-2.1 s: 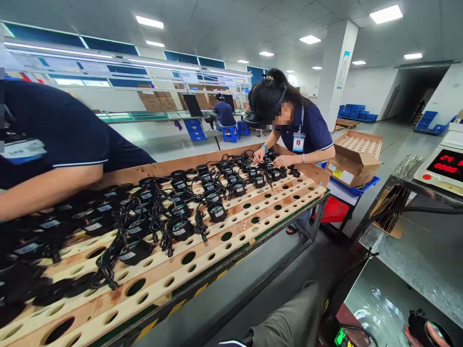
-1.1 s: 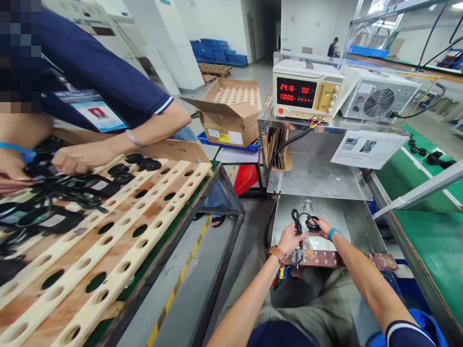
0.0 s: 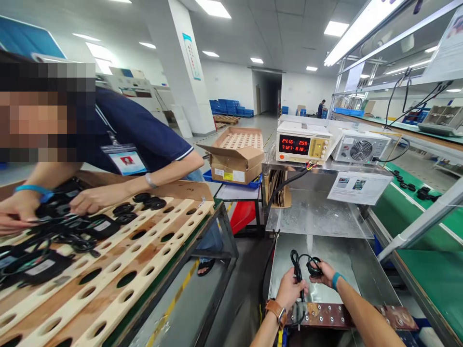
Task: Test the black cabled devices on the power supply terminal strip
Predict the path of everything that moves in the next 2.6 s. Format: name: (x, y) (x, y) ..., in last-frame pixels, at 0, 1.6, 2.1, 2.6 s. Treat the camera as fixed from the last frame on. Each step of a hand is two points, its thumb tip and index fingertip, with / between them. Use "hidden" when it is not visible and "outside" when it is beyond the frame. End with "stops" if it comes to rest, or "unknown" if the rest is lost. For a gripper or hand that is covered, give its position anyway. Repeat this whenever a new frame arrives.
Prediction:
black pump with bundled cable: (315, 267) (318, 257) (318, 257) (309, 239)
left hand: (310, 279)/(302, 276) (322, 269)/(316, 254) (323, 263)/(317, 255) (319, 246)/(314, 238)

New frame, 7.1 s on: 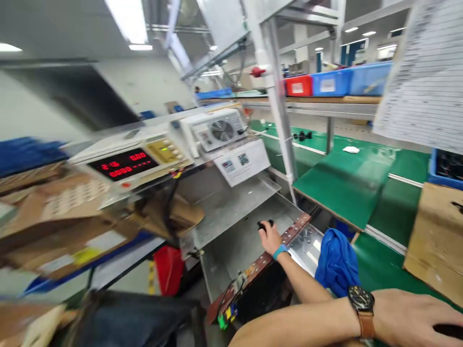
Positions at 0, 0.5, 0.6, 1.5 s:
black pump with bundled cable: (447, 337) (214, 276) (213, 270) (220, 250)
black pump head cover with nozzle: (265, 225) (240, 236) (230, 239) (209, 246)
left hand: outside (231, 276)/(212, 262) (228, 265)/(211, 256) (227, 259)/(208, 248)
right hand: (262, 232)/(261, 224) (239, 228)/(239, 231) (233, 229)/(232, 233) (211, 251)/(219, 239)

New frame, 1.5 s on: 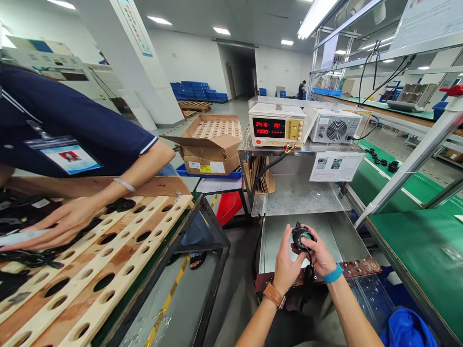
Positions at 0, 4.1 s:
left hand: (302, 252)/(292, 230) (295, 256)/(293, 262)

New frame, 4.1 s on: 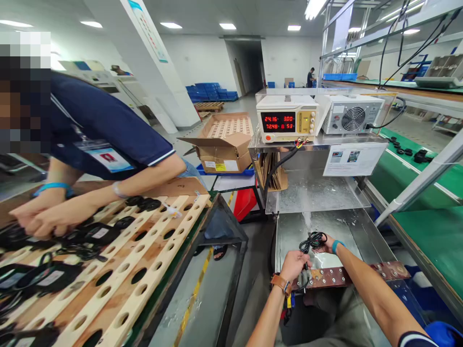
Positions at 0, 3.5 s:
black pump with bundled cable: (318, 240) (276, 231)
left hand: (312, 255)/(310, 261) (286, 233)/(279, 225)

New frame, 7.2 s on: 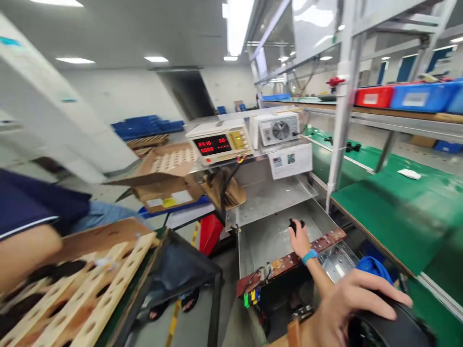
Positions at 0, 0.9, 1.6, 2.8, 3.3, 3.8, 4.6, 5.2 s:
black pump with bundled cable: (383, 326) (251, 240) (266, 227) (269, 239) stops
black pump head cover with nozzle: (296, 225) (256, 230) (264, 230) (277, 245) stops
left hand: outside/(373, 301) (266, 243)/(257, 231) (289, 298)/(294, 289) (267, 250)/(268, 259) stops
right hand: (291, 230)/(293, 222) (260, 231)/(260, 228) (268, 225)/(268, 225) (272, 239)/(274, 237) stops

